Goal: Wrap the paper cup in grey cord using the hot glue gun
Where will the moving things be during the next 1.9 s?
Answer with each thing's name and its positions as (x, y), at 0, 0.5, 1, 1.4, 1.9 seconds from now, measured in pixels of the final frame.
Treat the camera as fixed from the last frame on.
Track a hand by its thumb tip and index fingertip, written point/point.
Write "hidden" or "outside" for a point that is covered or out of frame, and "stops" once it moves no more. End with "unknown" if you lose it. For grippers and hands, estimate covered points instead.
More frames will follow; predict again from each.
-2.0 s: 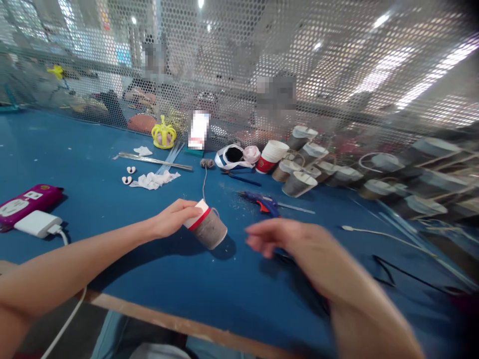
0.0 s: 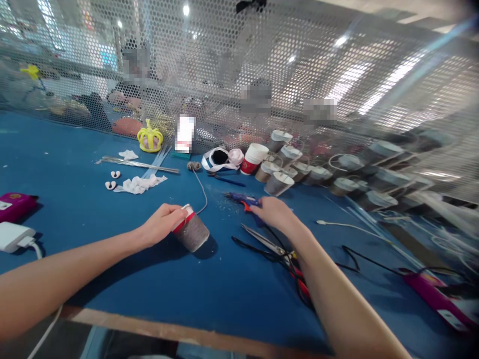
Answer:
paper cup wrapped in grey cord: (191, 229) (192, 224) (193, 241) (200, 265) (193, 231)
blue hot glue gun: (251, 203) (256, 190) (234, 211) (230, 208) (248, 204)
left hand: (190, 211)/(190, 226) (189, 213)/(184, 229) (190, 222)/(193, 230) (198, 243)/(197, 252) (189, 212)/(187, 226)
right hand: (249, 204)/(252, 206) (249, 204)/(251, 203) (224, 221)/(217, 216) (220, 218)/(212, 212) (232, 215)/(227, 213)

